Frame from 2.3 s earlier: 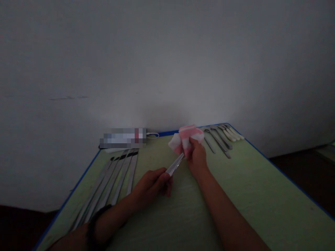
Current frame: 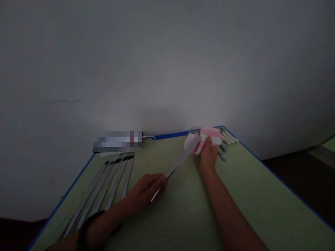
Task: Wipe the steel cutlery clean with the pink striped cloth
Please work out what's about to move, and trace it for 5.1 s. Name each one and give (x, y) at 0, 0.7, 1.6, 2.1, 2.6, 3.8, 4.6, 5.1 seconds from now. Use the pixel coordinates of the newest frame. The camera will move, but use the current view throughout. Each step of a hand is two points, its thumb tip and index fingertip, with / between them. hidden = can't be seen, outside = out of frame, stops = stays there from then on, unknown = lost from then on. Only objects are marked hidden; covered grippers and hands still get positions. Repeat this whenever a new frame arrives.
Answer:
pink and white striped cloth: (205, 139) (151, 159) (151, 159) (151, 159) (151, 159) (162, 154) (161, 159) (174, 145)
steel table knife: (175, 167) (165, 159) (187, 151) (191, 148) (191, 148) (195, 154) stops
steel table knife: (127, 178) (127, 178) (127, 178) (127, 178) (127, 178) (141, 171) (149, 168) (156, 166)
left hand: (166, 178)/(162, 194) (164, 167)/(164, 180) (169, 182)/(167, 191) (169, 183)/(167, 193) (168, 181)/(167, 190) (141, 179)/(142, 178) (153, 165)/(151, 159) (156, 170)/(160, 157)
right hand: (208, 137)/(199, 147) (167, 151)/(165, 158) (187, 151)/(185, 149) (193, 149)/(191, 148) (181, 150)/(179, 147) (176, 153)/(171, 150) (173, 152)/(171, 151) (185, 148)/(178, 144)

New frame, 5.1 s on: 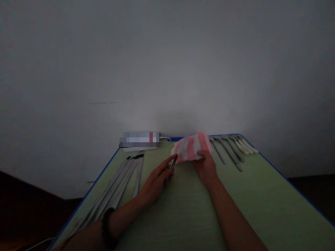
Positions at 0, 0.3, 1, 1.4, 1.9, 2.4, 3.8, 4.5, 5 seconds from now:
pink and white striped cloth: (192, 148) (192, 144) (189, 151) (192, 150) (190, 146) (196, 151) (185, 157) (181, 152) (193, 149)
steel table knife: (172, 165) (173, 166) (186, 168) (186, 167) (185, 162) (185, 162) (185, 168) (184, 165) (189, 165)
left hand: (172, 169)/(176, 157) (174, 168)/(176, 168) (180, 179)/(183, 177) (180, 180)/(183, 181) (178, 175)/(181, 175) (179, 175)/(181, 175) (179, 180)/(182, 184) (179, 177)/(180, 161) (179, 177)/(180, 172)
right hand: (199, 152)/(192, 147) (209, 146)/(194, 144) (190, 151)/(189, 149) (199, 146)/(194, 142) (200, 145)/(197, 145) (203, 148)/(201, 146) (189, 155)/(188, 159) (189, 150)/(182, 152) (200, 147)/(199, 144)

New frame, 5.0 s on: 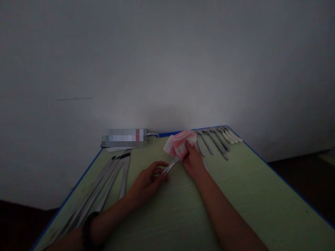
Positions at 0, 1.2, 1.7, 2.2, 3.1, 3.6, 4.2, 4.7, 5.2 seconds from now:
pink and white striped cloth: (180, 144) hidden (187, 146) (192, 146) (171, 150) (172, 147) (170, 147) (168, 148) (167, 151)
steel table knife: (176, 160) (177, 163) (180, 163) (181, 164) (172, 163) (172, 162) (171, 161) (170, 162) (172, 168)
left hand: (167, 173)/(168, 167) (169, 174)/(172, 174) (169, 176)/(172, 175) (168, 179)/(174, 179) (169, 175)/(167, 185) (166, 173)/(170, 160) (167, 174)/(169, 158) (167, 175)/(168, 156) (169, 183)/(175, 168)

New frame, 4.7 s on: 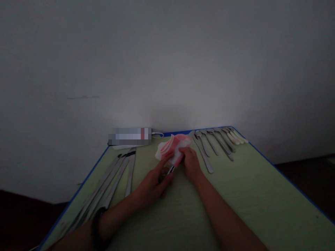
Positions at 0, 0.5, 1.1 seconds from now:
left hand: (173, 175)/(173, 156) (175, 182)/(180, 168) (174, 181)/(174, 159)

